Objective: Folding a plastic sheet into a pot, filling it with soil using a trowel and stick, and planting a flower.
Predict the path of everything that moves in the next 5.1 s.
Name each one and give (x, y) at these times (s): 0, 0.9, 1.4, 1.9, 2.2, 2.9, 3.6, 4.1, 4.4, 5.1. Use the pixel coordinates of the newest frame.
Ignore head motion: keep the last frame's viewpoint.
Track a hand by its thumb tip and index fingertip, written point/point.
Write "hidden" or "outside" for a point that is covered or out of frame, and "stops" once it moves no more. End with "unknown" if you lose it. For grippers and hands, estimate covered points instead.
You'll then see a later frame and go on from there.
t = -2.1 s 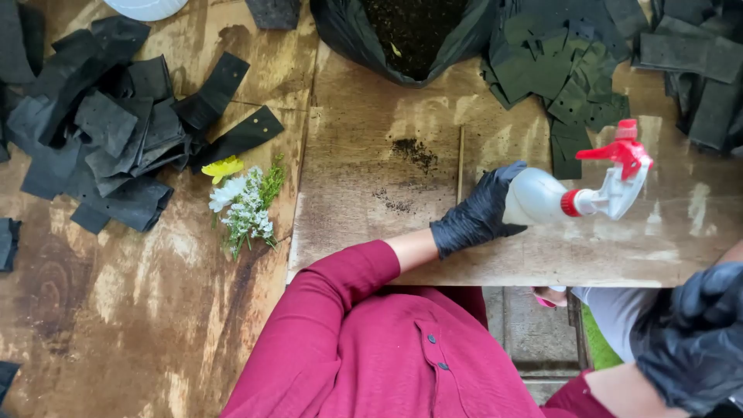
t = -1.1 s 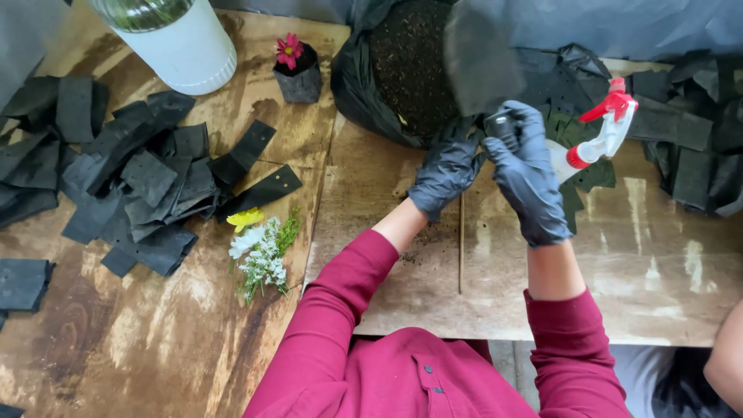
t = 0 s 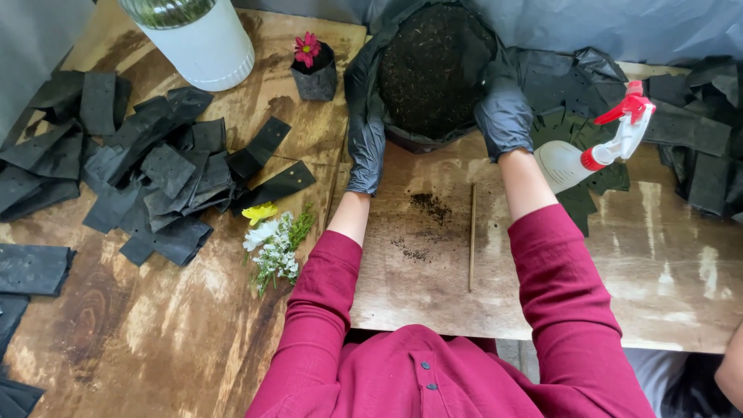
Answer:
black garden trowel: (478, 70) (474, 80) (465, 72) (490, 98) (471, 92) (438, 90) (481, 66) (476, 63) (473, 61) (481, 70)
left hand: (380, 90)/(365, 81) (429, 136)/(420, 133) (382, 142)/(370, 130) (411, 155)/(400, 127) (409, 157)/(395, 131) (405, 160)/(396, 133) (406, 157)/(397, 130) (370, 106)/(352, 89) (368, 116)/(352, 93) (366, 118)/(352, 96)
right hand: (481, 87)/(489, 85) (479, 110)/(484, 95) (481, 105)/(471, 69) (500, 114)/(498, 95) (478, 114)/(480, 100) (456, 120)/(450, 87) (469, 77)/(477, 66) (499, 48)/(500, 19) (475, 82)/(482, 60) (505, 105)/(498, 79)

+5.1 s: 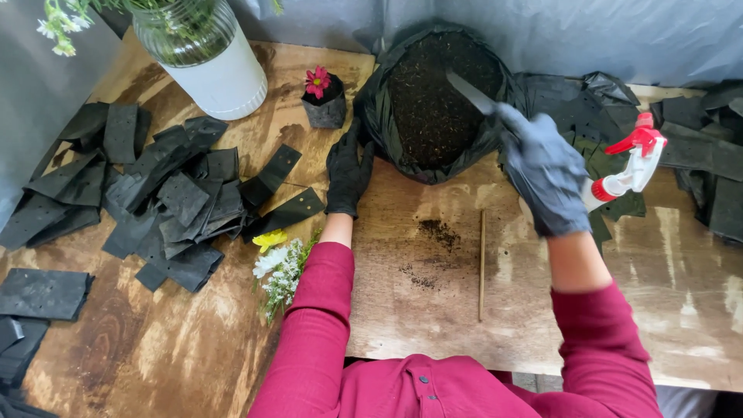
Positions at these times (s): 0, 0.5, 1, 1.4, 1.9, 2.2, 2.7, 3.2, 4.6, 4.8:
black garden trowel: (483, 102) (456, 160) (474, 139) (431, 165) (459, 102) (468, 136) (448, 145) (472, 111) (567, 275) (567, 275)
left hand: (372, 144)/(358, 123) (371, 144)/(358, 123) (367, 145)/(355, 121) (370, 142)/(358, 125) (371, 143)/(358, 125) (372, 143)/(359, 125) (372, 143)/(358, 123) (373, 142)/(359, 122) (401, 121)/(387, 127) (403, 131)/(391, 135)
right hand: (507, 135)/(499, 110) (468, 178)/(479, 184) (505, 162)/(496, 141) (449, 186)/(436, 169) (473, 116)/(476, 104) (484, 157)/(479, 136) (467, 165)/(457, 151) (488, 130)/(486, 112) (500, 194)/(489, 203) (475, 138)/(479, 154)

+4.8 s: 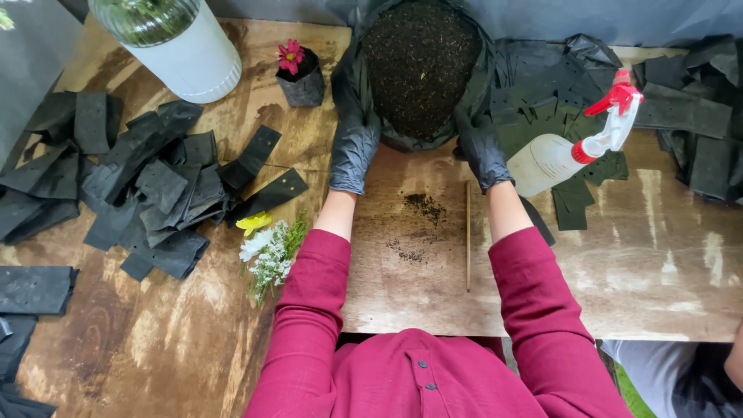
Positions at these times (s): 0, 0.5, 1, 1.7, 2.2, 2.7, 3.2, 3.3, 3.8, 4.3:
black garden trowel: (541, 230) (541, 230) (541, 230) (530, 248) (550, 217) (453, 126) (554, 250) (557, 260) (531, 245) (531, 249)
large black bag of soil: (416, 72) (417, 76) (416, 106) (416, 102) (410, 135) stops
small black plastic planting sleeve: (161, 186) (161, 186) (161, 186) (161, 186) (161, 186) (161, 186) (158, 173) (134, 172) (374, 196) (427, 212)
left hand: (382, 106)/(370, 111) (369, 108)/(368, 110) (366, 136)/(362, 136) (447, 215)/(453, 177) (368, 194)/(381, 183) (248, 196)/(249, 187) (162, 168)/(158, 175) (160, 168)/(151, 169) (345, 196)/(337, 190) (399, 210)/(396, 207)
right hand: (455, 110)/(461, 126) (468, 117)/(474, 121) (467, 156)/(465, 166) (534, 281)/(547, 246) (596, 240)/(600, 245) (473, 154)/(478, 147) (604, 293)/(604, 290) (602, 301)/(599, 297) (546, 269)/(561, 258) (464, 223)/(476, 205)

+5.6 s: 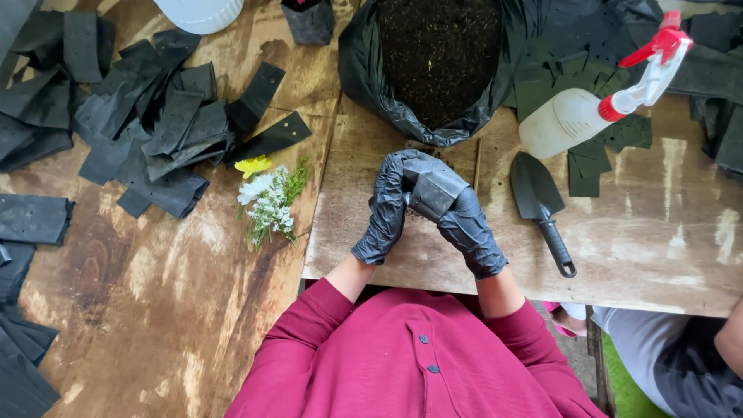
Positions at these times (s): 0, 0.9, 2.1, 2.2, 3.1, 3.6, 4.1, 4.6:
black garden trowel: (542, 210) (542, 210) (547, 210) (552, 210) (472, 105) (502, 117) (487, 178) (497, 164)
small black plastic planting sleeve: (433, 189) (424, 190) (426, 175) (427, 175) (425, 168) stops
left hand: (407, 167)/(414, 154) (413, 211)/(411, 187) (407, 189)/(403, 188) (406, 189)/(404, 189) (408, 191)/(406, 184) stops
right hand: (401, 195)/(413, 156) (417, 196)/(408, 196) (562, 250)/(577, 236) (571, 235)/(582, 230) (505, 120)/(517, 121) (549, 141)/(557, 142) (540, 205)/(555, 200) (537, 209)/(560, 202)

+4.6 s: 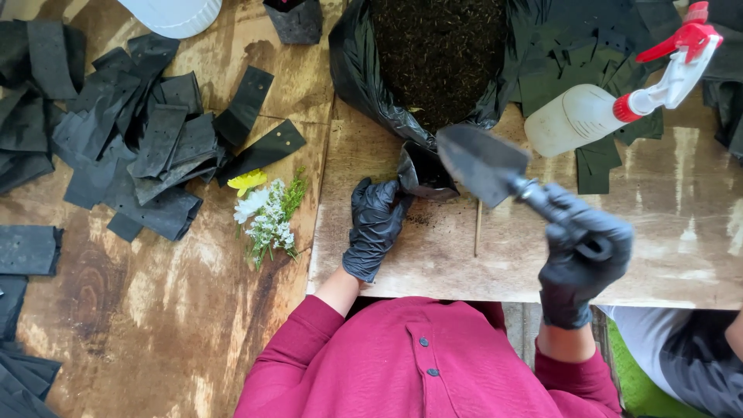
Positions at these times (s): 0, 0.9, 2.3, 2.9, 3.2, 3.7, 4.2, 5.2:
black garden trowel: (511, 182) (488, 114) (508, 132) (483, 192) (558, 200) (540, 203) (540, 242) (540, 242)
thin wooden stick: (477, 218) (477, 218) (477, 218) (477, 218) (477, 218) (477, 218) (494, 215) (473, 229)
left hand: (407, 194)/(402, 189) (406, 193)/(402, 189) (406, 192)/(401, 187) (402, 194)/(404, 190) (400, 196)/(400, 192) (418, 201)/(396, 181) (420, 197)/(391, 160) (413, 181)/(415, 180)
right hand: (554, 228)/(578, 219) (510, 129)/(525, 129) (565, 156)/(568, 153) (519, 245)/(530, 233) (611, 240)/(631, 242) (558, 238)/(561, 232) (497, 243)/(477, 232) (501, 153)/(500, 152)

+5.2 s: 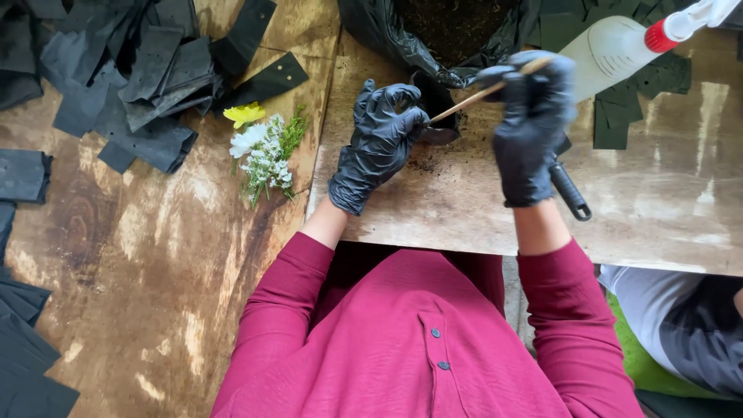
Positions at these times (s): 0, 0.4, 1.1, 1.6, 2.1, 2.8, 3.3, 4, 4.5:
small black plastic planting sleeve: (435, 114) (428, 115) (434, 119) (436, 118) (430, 126) (427, 130) (425, 125) stops
thin wooden stick: (485, 92) (437, 103) (469, 110) (467, 100) (463, 120) (439, 131) (442, 135) (464, 136) (461, 121)
left hand: (419, 119)/(421, 117) (413, 126)/(420, 120) (426, 137)/(417, 128) (421, 141)/(419, 129) (416, 120)/(414, 74) (423, 157)/(418, 73) (436, 173)/(409, 99) (420, 141)/(428, 116) (420, 139)/(431, 128)
right hand: (516, 70)/(516, 67) (446, 88)/(442, 83) (484, 94)/(482, 89) (483, 66)/(491, 62) (483, 74)/(491, 73) (458, 105)/(460, 106) (471, 125)/(476, 126) (490, 116)/(493, 117) (469, 102)/(473, 103)

